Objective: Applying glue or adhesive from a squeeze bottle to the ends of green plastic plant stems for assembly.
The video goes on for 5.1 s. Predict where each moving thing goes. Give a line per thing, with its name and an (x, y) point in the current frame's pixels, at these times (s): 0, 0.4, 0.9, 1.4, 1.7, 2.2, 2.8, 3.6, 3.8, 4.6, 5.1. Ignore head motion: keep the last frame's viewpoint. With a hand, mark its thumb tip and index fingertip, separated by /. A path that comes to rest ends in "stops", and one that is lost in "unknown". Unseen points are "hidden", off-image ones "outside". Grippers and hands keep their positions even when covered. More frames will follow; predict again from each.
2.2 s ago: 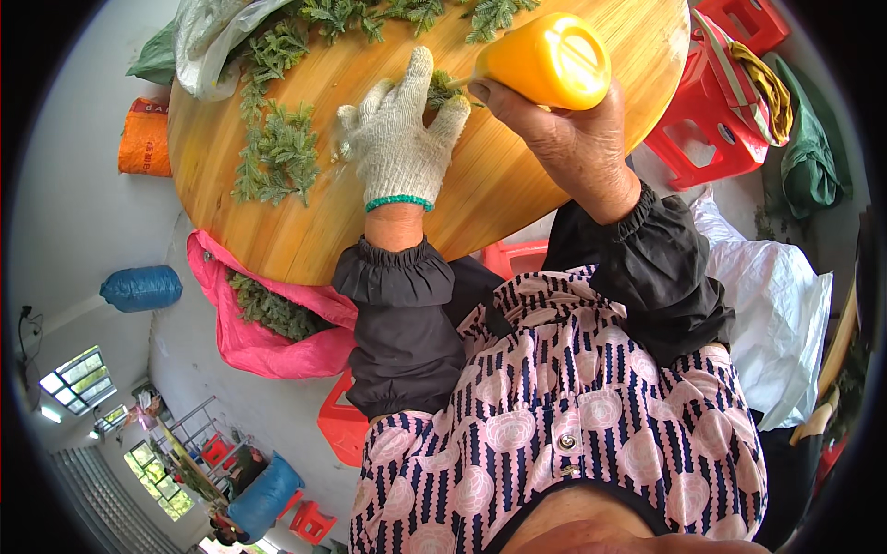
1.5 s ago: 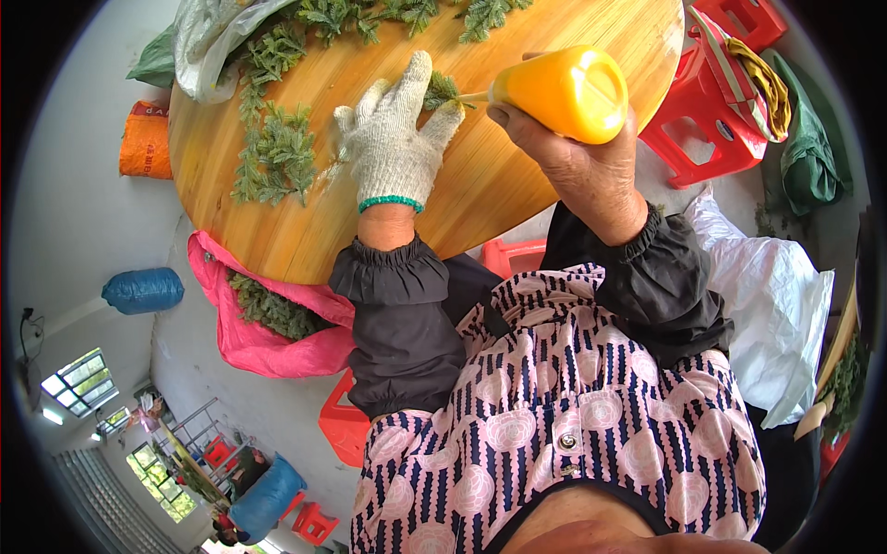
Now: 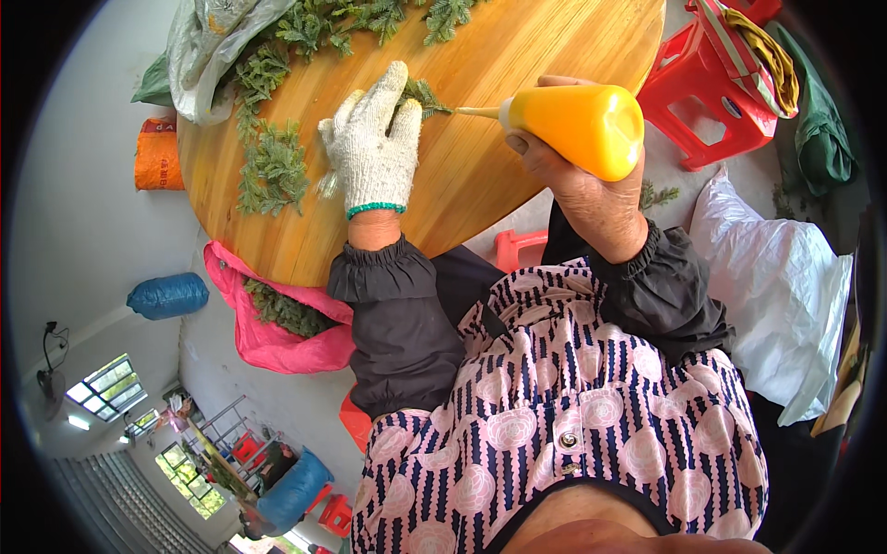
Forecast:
yellow squeeze glue bottle: (577, 126) (624, 79) (627, 42) (623, 43) (623, 40) (630, 44) (521, 73) (509, 55) (496, 53) (505, 66) (527, 74)
green plastic sprig: (421, 98) (394, 104) hidden hidden hidden hidden hidden hidden hidden hidden hidden
green plastic sprig: hidden hidden hidden (415, 52) (383, 114) (401, 107) (412, 107) stops
left hand: (411, 105)/(402, 71) (375, 120)/(369, 85) (229, 160)/(212, 121) (393, 80)/(365, 36) (328, 121)/(332, 72) (404, 117)/(346, 83) (432, 120)/(365, 88) (431, 116)/(372, 75) (428, 117)/(369, 79) (412, 120)/(376, 75) (419, 120)/(379, 75)
right hand: (520, 144)/(536, 92) (582, 74)/(591, 52) (608, 28)/(605, 19) (603, 34)/(595, 24) (606, 32)/(600, 23) (611, 34)/(605, 18) (460, 126)/(455, 81) (457, 97)/(460, 45) (449, 112)/(450, 48) (439, 116)/(453, 77) (468, 117)/(471, 72)

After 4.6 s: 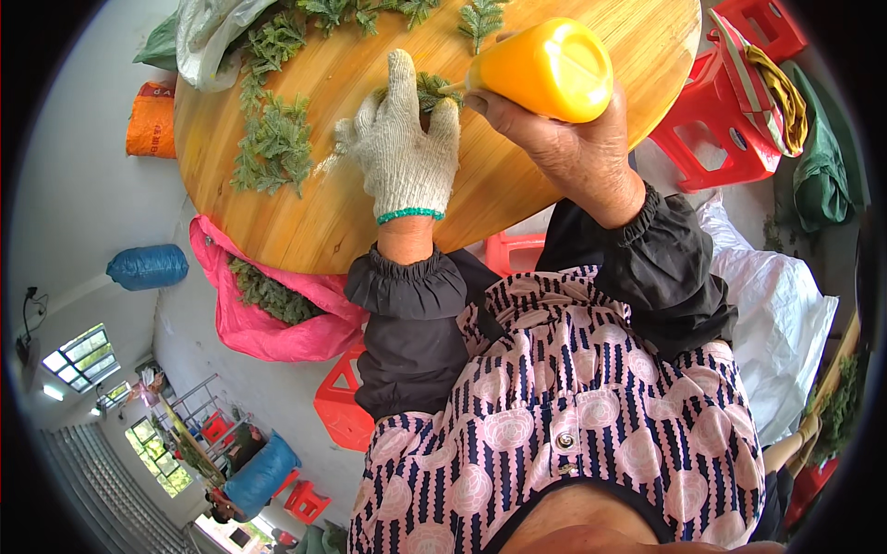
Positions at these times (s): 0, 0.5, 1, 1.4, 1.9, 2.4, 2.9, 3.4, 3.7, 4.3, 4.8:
yellow squeeze glue bottle: (545, 69) (565, 81) (591, 101) (606, 101) (655, 73) (650, 72) (651, 72) (661, 67) (623, 49) (661, 74) (631, 63)
green plastic sprig: (435, 93) (437, 93) (432, 96) (428, 96) (321, 113) hidden hidden hidden hidden hidden hidden
bunch of green plastic sprigs: (273, 145) (273, 145) (273, 145) (273, 145) (273, 145) (273, 145) (271, 130) (179, 290) (219, 330) hidden hidden
green plastic sprig: (481, 19) (481, 19) (481, 19) (481, 19) (481, 19) (481, 19) (481, 19) (481, 19) (481, 19) (481, 19) (438, 12)
left hand: (430, 108)/(401, 57) (437, 109)/(404, 58) (436, 112)/(406, 63) (420, 110)/(402, 61) (309, 131)/(300, 110) (228, 126)/(204, 129) (297, 118)/(263, 114) (200, 265)/(191, 256) (279, 274)/(254, 267) (217, 290)/(198, 297) (433, 37)/outside
right hand: (471, 108)/(491, 71) (499, 113)/(509, 69) (524, 129)/(535, 80) (545, 119)/(557, 76) (639, 58)/(638, 43) (635, 60)/(633, 44) (637, 60)/(634, 47) (648, 57)/(641, 47) (613, 66)/(619, 49) (643, 64)/(633, 48) (614, 55)/(604, 47)

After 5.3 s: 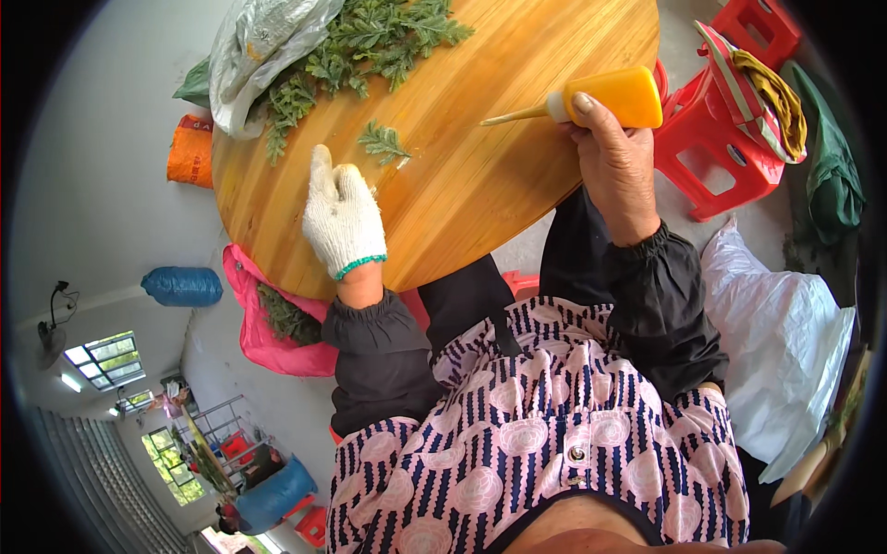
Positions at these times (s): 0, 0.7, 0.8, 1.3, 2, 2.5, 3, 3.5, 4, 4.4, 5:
yellow squeeze glue bottle: (608, 100) (522, 35) (487, 41) (452, 63) (470, 66) (466, 79) (492, 82) (510, 95) (521, 109) (549, 103) (633, 66)
green plastic sprig: (383, 141) (416, 137) (412, 139) (414, 133) (419, 130) (419, 131) (417, 130) (417, 132) (420, 135) (419, 132) (335, 168)
left hand: (344, 168)/(315, 149) (429, 147)/(380, 104) (432, 145)/(377, 105) (436, 144)/(372, 102) (439, 145)/(378, 96) (441, 147)/(382, 96) (437, 149)/(387, 97) (427, 150)/(395, 102) (413, 145)/(400, 106) (408, 141)/(398, 105) (322, 171)/(328, 130)
right hand: (584, 94)/(577, 86) (468, 76)/(473, 30) (443, 87)/(446, 28) (420, 126)/(408, 65) (431, 133)/(418, 69) (431, 139)/(417, 77) (450, 139)/(450, 104) (464, 148)/(460, 112) (475, 159)/(472, 140) (493, 153)/(490, 125) (618, 55)/(610, 46)

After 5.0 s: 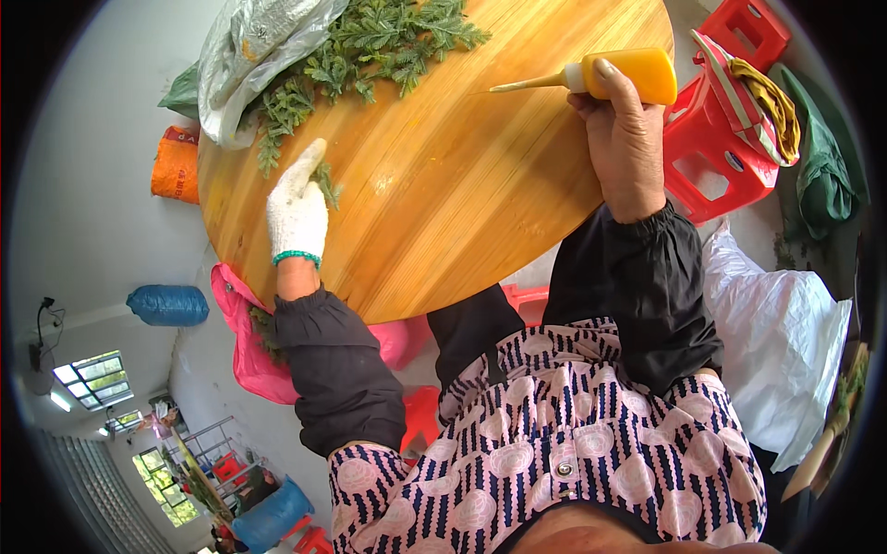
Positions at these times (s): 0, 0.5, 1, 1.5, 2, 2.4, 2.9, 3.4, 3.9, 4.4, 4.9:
yellow squeeze glue bottle: (625, 76) (613, 78) (625, 79) (620, 75) (623, 74) (611, 83) (562, 90) (522, 100) (512, 104) (509, 106) (523, 112)
green plastic sprig: hidden hidden hidden (393, 107) (423, 147) (428, 144) (438, 146) stops
left hand: (312, 184)/(318, 142) (367, 124)/(360, 98) (348, 128)/(335, 114) (368, 131)/(361, 94) (358, 161)/(337, 121) (427, 158)/(388, 115) (430, 152)/(395, 112) (439, 153)/(402, 113) (443, 155)/(407, 116) (440, 155)/(409, 114) (435, 159)/(414, 113)
right hand: (610, 66)/(602, 56) (598, 67)/(590, 59) (603, 68)/(597, 58) (601, 63)/(594, 52) (607, 62)/(604, 49) (588, 81)/(581, 63) (507, 116)/(514, 74) (464, 146)/(469, 93) (460, 150)/(462, 102) (458, 152)/(460, 115) (469, 153)/(474, 120)

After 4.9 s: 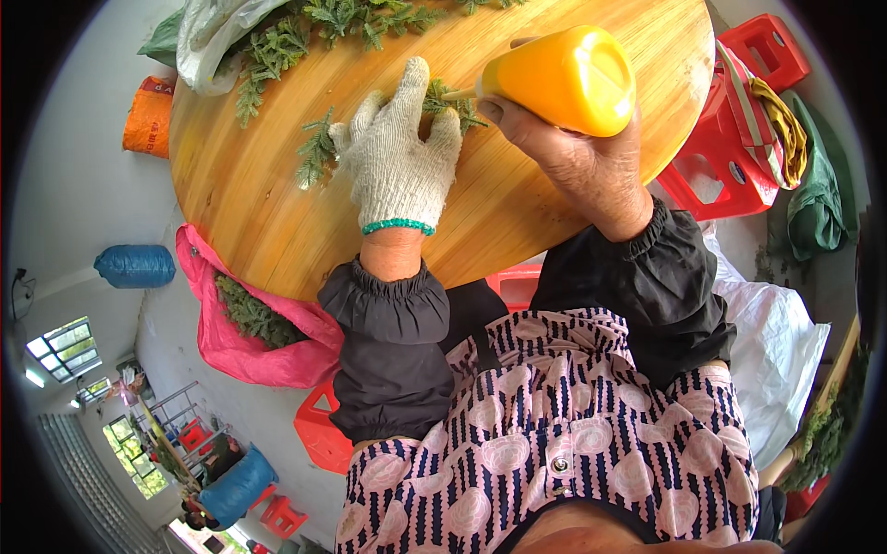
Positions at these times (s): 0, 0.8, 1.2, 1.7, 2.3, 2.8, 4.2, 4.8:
yellow squeeze glue bottle: (561, 80) (585, 108) (605, 123) (608, 134) (663, 91) (657, 81) (661, 85) (527, 82)
green plastic sprig: (449, 104) (442, 107) (450, 103) (433, 105) (322, 139) (293, 165) stops
green plastic sprig: hidden hidden hidden hidden hidden hidden (411, 127) (430, 121)
left hand: (437, 119)/(420, 65) (431, 120)/(410, 70) (433, 115)/(416, 67) (422, 115)/(406, 70) (303, 149)/(307, 120) (350, 56)/(317, 31) (428, 129)/(383, 84) (440, 138)/(388, 95)
right hand: (490, 115)/(503, 79) (513, 139)/(511, 124) (531, 147)/(539, 119) (544, 152)/(557, 110) (624, 75)/(626, 61) (630, 68)/(624, 61) (630, 78)/(622, 54) (450, 133)/(462, 91)

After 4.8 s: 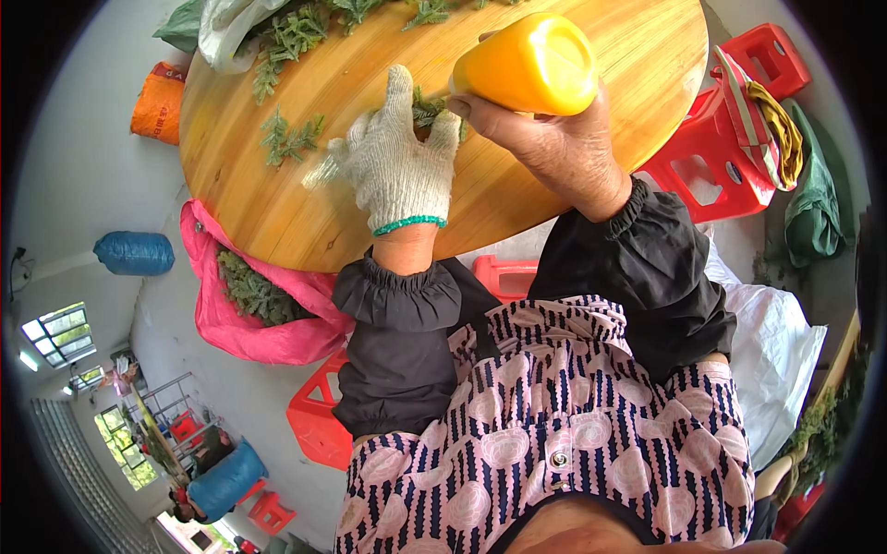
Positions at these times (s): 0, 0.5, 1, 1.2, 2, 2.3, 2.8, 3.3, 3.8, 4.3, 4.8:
yellow squeeze glue bottle: (529, 65) (516, 65) (523, 70) (542, 79) (580, 105) (590, 111) (618, 119) (662, 84) (653, 80) (662, 81) (660, 79)
green plastic sprig: (432, 114) (443, 106) (448, 98) (452, 100) (441, 107) (434, 108) (429, 110) (374, 121) (288, 159) hidden hidden
green plastic sprig: hidden hidden hidden hidden (260, 81) (260, 81) (260, 81) (260, 81) (249, 86) (341, 90) (425, 139)
left hand: (443, 126)/(393, 83) (452, 119)/(402, 70) (450, 117)/(403, 69) (453, 117)/(405, 67) (441, 125)/(405, 71) (437, 126)/(402, 71) (429, 127)/(404, 73) (345, 144)/(329, 103) (247, 105)/(225, 94) (266, 126)/(276, 78) (392, 125)/(386, 66)
right hand: (454, 112)/(467, 71) (449, 114)/(458, 86) (459, 129)/(461, 105) (479, 130)/(473, 112) (513, 139)/(512, 124) (524, 141)/(530, 107) (553, 138)/(566, 88) (639, 66)/(638, 52) (631, 67)/(630, 56) (646, 66)/(640, 53) (641, 70)/(638, 53)

